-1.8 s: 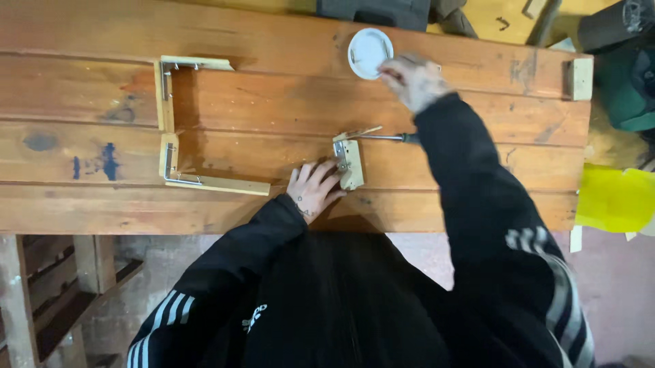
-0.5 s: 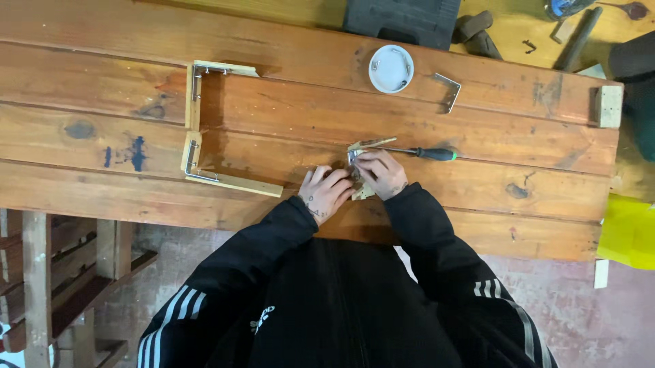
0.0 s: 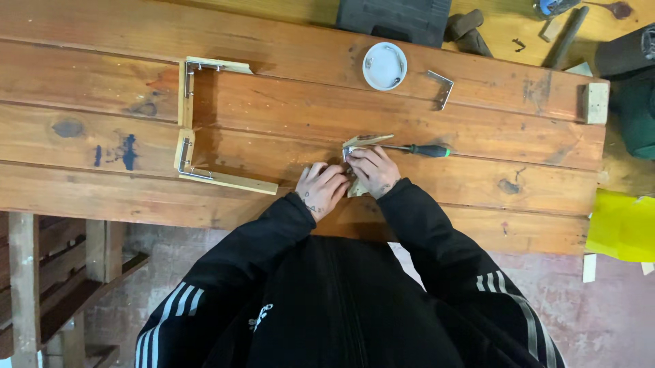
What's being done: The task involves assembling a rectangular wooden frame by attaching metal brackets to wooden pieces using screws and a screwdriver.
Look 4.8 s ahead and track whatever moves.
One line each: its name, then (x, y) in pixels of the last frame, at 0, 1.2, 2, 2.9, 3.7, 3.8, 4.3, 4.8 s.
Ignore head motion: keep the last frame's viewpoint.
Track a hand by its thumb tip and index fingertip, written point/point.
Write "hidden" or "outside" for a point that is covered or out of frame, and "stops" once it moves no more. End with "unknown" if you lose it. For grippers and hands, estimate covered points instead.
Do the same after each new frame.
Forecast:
black and green screwdriver: (413, 149) (448, 156) (412, 179) (374, 152) (368, 164) (369, 165) (373, 165) (378, 160)
left hand: (350, 182)/(345, 181) (354, 155)/(345, 152) stops
right hand: (348, 160)/(348, 160) (463, 165)/(474, 151) (417, 173)/(435, 171) (377, 158)/(396, 138) (372, 164)/(388, 150) (368, 169)/(389, 151) (377, 169)/(387, 152) (384, 164)/(394, 144)

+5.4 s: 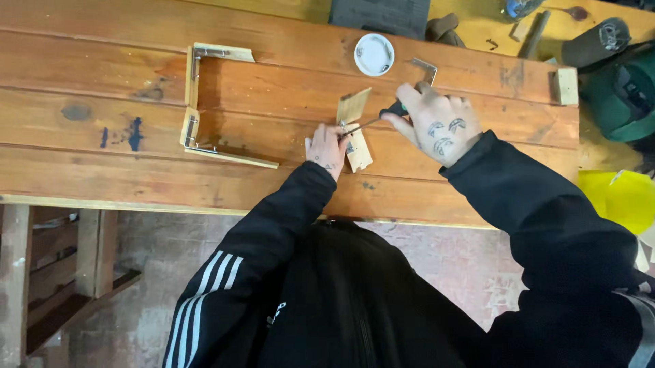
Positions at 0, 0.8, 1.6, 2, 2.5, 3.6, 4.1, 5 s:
black and green screwdriver: (385, 116) (398, 123) (388, 143) (389, 139) (369, 139) (403, 134) (464, 140) (468, 80)
wooden corner assembly with metal bracket: (354, 130) (353, 132) (354, 134) (357, 134) (358, 133) (364, 132) (356, 128) (367, 132)
left hand: (349, 140)/(341, 136) (348, 152)/(347, 145) (347, 158)/(342, 152) (348, 158)/(344, 152) (350, 157)/(346, 153) (352, 154)/(348, 151) (348, 154)/(337, 140) (338, 156)/(329, 144)
right hand: (387, 116)/(402, 104) (408, 126)/(417, 110) (407, 145)/(405, 139) (403, 141)/(402, 135) (395, 136)/(384, 132) (415, 128)/(433, 132) (474, 156)/(491, 145) (412, 149)/(427, 142)

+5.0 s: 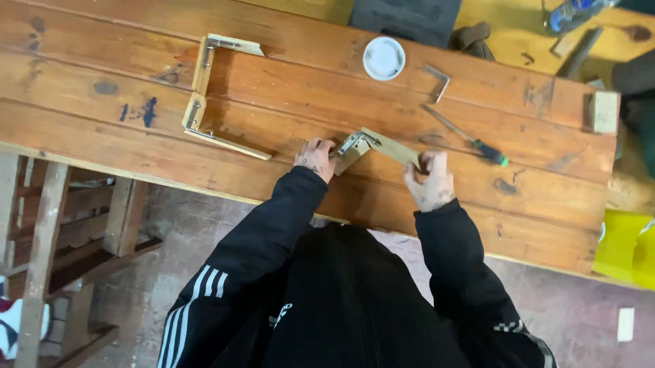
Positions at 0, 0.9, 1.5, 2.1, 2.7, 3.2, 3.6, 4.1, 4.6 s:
wooden corner assembly with metal bracket: (366, 141) (345, 127) (321, 80) (317, 75) (319, 77) (294, 59) (294, 59) (303, 68) (309, 97)
left hand: (338, 161)/(332, 148) (312, 87)/(318, 91) (295, 69)/(301, 64) (292, 59)/(295, 58) (283, 61)/(290, 51) (252, 12)/(253, 6) (194, 41)/(200, 32) (308, 126)/(298, 115) (267, 91)/(296, 64)
right hand: (407, 163)/(422, 158) (338, 179)/(352, 154) (307, 132)/(322, 102) (301, 128)/(313, 97) (316, 116)/(332, 106) (353, 147)/(356, 137) (344, 134)/(339, 121) (313, 72)/(304, 72) (340, 108)/(333, 103)

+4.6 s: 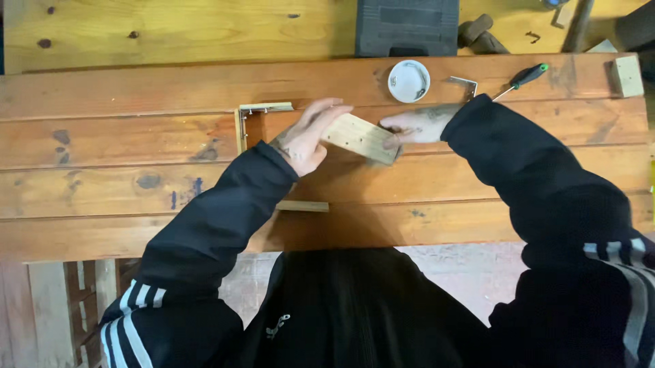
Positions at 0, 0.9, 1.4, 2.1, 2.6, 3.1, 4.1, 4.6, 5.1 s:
wooden corner assembly with metal bracket: (362, 138) (365, 108) (358, 109) (358, 108) (359, 108) (358, 113) stops
small drilled wooden piece: (628, 76) (628, 76) (628, 76) (628, 76) (628, 76) (628, 76) (628, 76) (611, 75) (456, 173)
small drilled wooden piece: hidden hidden hidden hidden hidden hidden hidden (620, 82) (532, 157)
left hand: (319, 142)/(347, 112) (324, 104)/(323, 100) (315, 98)/(316, 100) (311, 105)/(314, 99) (309, 103)/(316, 98) (309, 104)/(314, 93) (471, 238)/(470, 230) (481, 198)/(475, 185) (464, 175)/(456, 157)
right hand: (389, 139)/(378, 133) (364, 146)/(374, 115) (356, 150)/(371, 118) (362, 150)/(377, 119) (363, 152)/(379, 123) (364, 152)/(382, 122) (582, 144)/(600, 133) (589, 88)/(621, 66) (512, 173)/(531, 145)

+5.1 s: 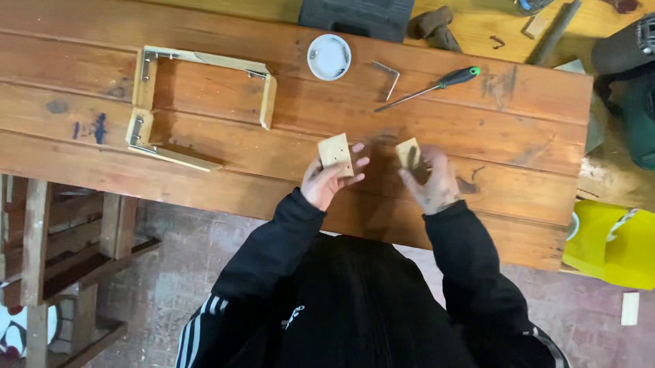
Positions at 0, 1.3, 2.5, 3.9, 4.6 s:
metal L-bracket: (392, 76) (392, 76) (392, 76) (392, 76) (330, 145)
small drilled wooden piece: (336, 155) (301, 163) (306, 168) (306, 168) (300, 160)
small drilled wooden piece: (408, 154) (437, 196) (426, 190) stops
left hand: (342, 159)/(345, 140) (297, 198)/(299, 185) (268, 121)/(267, 109) (296, 193)/(297, 184) (292, 180)/(289, 182)
right hand: (400, 170)/(425, 145) (443, 196)/(454, 197) (284, 113)/(288, 92) (396, 83)/(403, 66) (338, 141)/(345, 140)

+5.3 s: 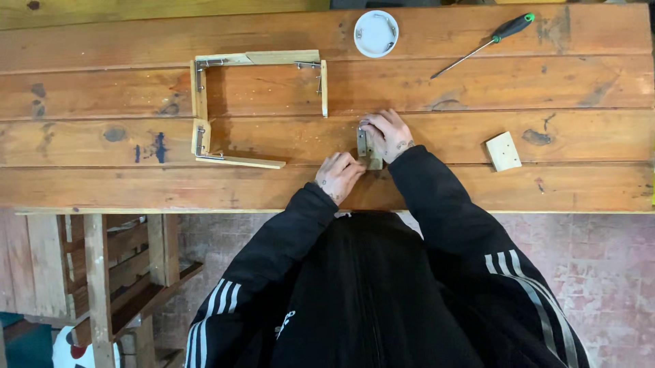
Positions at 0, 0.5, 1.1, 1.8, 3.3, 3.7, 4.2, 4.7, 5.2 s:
metal L-bracket: (362, 139) (360, 139) (361, 132) (369, 107) (366, 106) (365, 104) (367, 105) (367, 106) (366, 111)
small drilled wooden piece: (372, 151) (372, 154) (373, 148) (377, 130) (378, 124) (380, 122) (380, 122) (383, 114) (381, 120)
left hand: (363, 170)/(361, 171) (364, 168)/(360, 170) (363, 166)/(360, 144) (369, 144)/(363, 139) (373, 144)/(367, 124) (375, 142)/(368, 123) (375, 144)/(369, 123) (375, 144)/(367, 125) (370, 150)/(366, 129)
right hand: (360, 124)/(361, 121) (358, 124)/(364, 124) (358, 116)/(360, 115) (366, 96)/(367, 94) (374, 39)/(372, 34) (366, 46)/(371, 39) (389, 109)/(391, 102) (370, 123)/(373, 122) (371, 125)/(372, 126)

